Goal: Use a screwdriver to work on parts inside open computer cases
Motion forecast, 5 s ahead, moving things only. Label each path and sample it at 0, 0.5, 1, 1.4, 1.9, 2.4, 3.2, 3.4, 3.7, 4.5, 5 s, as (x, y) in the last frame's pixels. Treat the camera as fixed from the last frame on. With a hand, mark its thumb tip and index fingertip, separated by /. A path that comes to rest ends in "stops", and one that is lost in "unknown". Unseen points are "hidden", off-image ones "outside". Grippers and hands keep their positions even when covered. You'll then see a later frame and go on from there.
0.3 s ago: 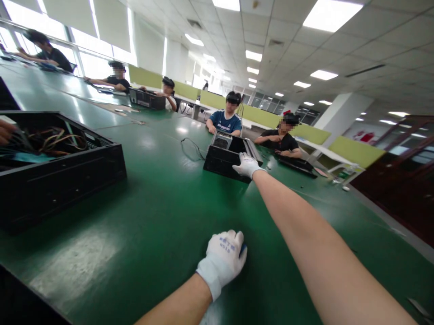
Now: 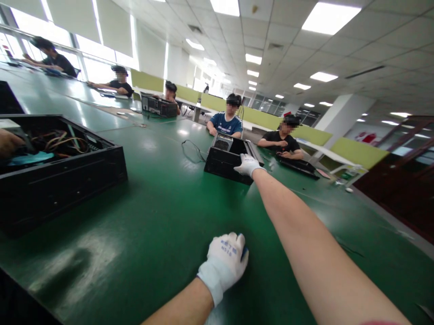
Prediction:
open black computer case: (230, 160) (236, 170) (272, 211) (355, 303) outside hidden outside outside outside outside outside
left hand: (247, 251)/(241, 242) (245, 248)/(239, 239) (248, 252)/(242, 233) (278, 285)/(268, 255) outside unknown
right hand: (234, 168)/(240, 156) (237, 175)/(243, 167) (255, 221)/(263, 212) (283, 285)/(291, 277) outside unknown

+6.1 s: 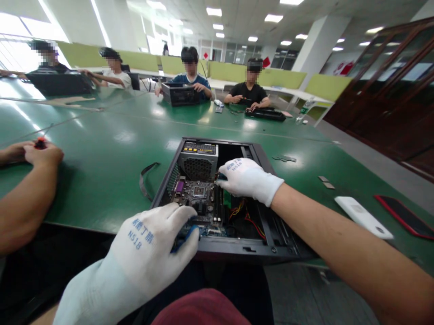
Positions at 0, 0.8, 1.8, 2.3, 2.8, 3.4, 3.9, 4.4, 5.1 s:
round black CPU cooler fan: (224, 176) (233, 183) (242, 176) (237, 178) (235, 179) (233, 180) (231, 180) stops
left hand: (193, 228)/(193, 214) (218, 198)/(226, 160) (203, 195)/(204, 188) (199, 196)/(201, 189) (202, 192)/(201, 188) (201, 192)/(202, 188) (204, 192)/(202, 189) stops
right hand: (217, 182)/(223, 179) (225, 195)/(224, 189) (246, 178)/(238, 180) (244, 181)/(239, 183) (243, 183)/(238, 184) stops

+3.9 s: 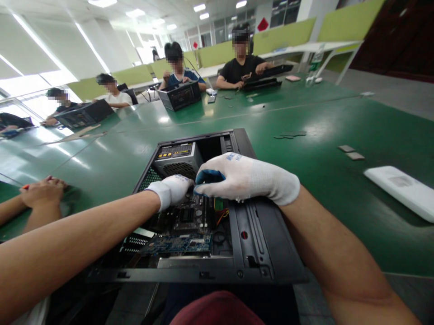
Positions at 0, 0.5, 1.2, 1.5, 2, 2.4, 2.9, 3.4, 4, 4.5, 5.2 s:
open black computer case: (200, 215) (200, 215) (200, 215) (200, 215) (200, 215) (202, 211) (194, 208) (123, 195) (97, 195) (40, 197) (44, 190)
left hand: (191, 196)/(192, 193) (191, 197)/(192, 193) (192, 197)/(192, 193) (193, 199)/(193, 192) (195, 199)/(194, 187) (197, 194)/(195, 184) (167, 209)/(175, 209) (148, 226)/(148, 206) (138, 203)/(126, 196) (98, 176)/(87, 182) (167, 197)/(163, 190)
right hand: (199, 191)/(204, 190) (199, 192)/(204, 190) (199, 192)/(203, 190) (199, 192)/(203, 190) (195, 192)/(196, 187) (235, 184)/(246, 149) (233, 185)/(244, 157) (144, 168)/(168, 148) (122, 171)/(142, 153) (157, 187)/(170, 174) (191, 178)/(199, 173)

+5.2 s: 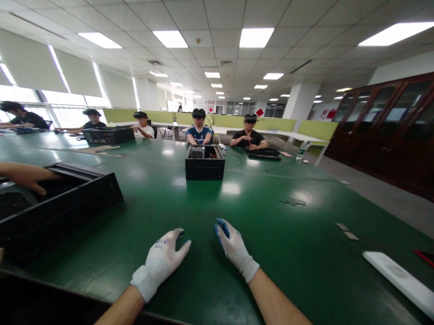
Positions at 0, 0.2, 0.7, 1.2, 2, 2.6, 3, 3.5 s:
open black computer case: (205, 162) (205, 162) (213, 181) (214, 183) (212, 218) (220, 256) (225, 259) (232, 262)
left hand: (187, 240)/(181, 231) (193, 230)/(186, 218) (202, 183)/(201, 173) (202, 188)/(204, 179) (196, 253)/(202, 234) outside/(214, 309) (203, 263)/(214, 236) (229, 256)/(240, 211)
right hand: (217, 225)/(218, 220) (218, 225)/(218, 220) (220, 224)/(220, 220) (222, 222)/(222, 217) (226, 251)/(234, 244) outside outside/(263, 318) (232, 250)/(226, 233)

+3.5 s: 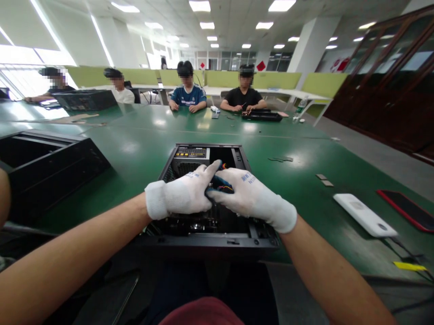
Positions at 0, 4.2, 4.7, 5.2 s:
left hand: (209, 200)/(221, 162) (194, 201)/(201, 192) (196, 200)/(202, 193) (207, 192)/(210, 185)
right hand: (209, 193)/(205, 181) (212, 173)/(220, 176) stops

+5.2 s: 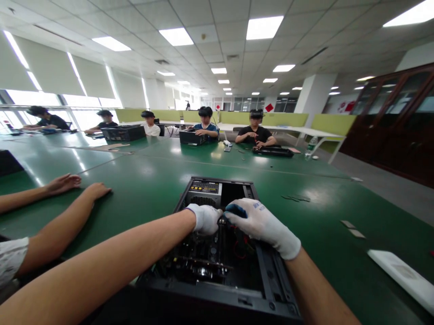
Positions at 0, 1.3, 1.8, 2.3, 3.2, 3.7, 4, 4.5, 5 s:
open black computer case: (217, 248) (195, 235) (131, 217) (110, 211) (87, 186) stops
left hand: (217, 231)/(220, 222) (201, 290)/(189, 270) (167, 254)/(161, 239) (164, 228)/(149, 222) (215, 222)/(210, 219) (219, 224)/(215, 220) stops
right hand: (225, 214)/(231, 220) (241, 226)/(240, 205) unknown

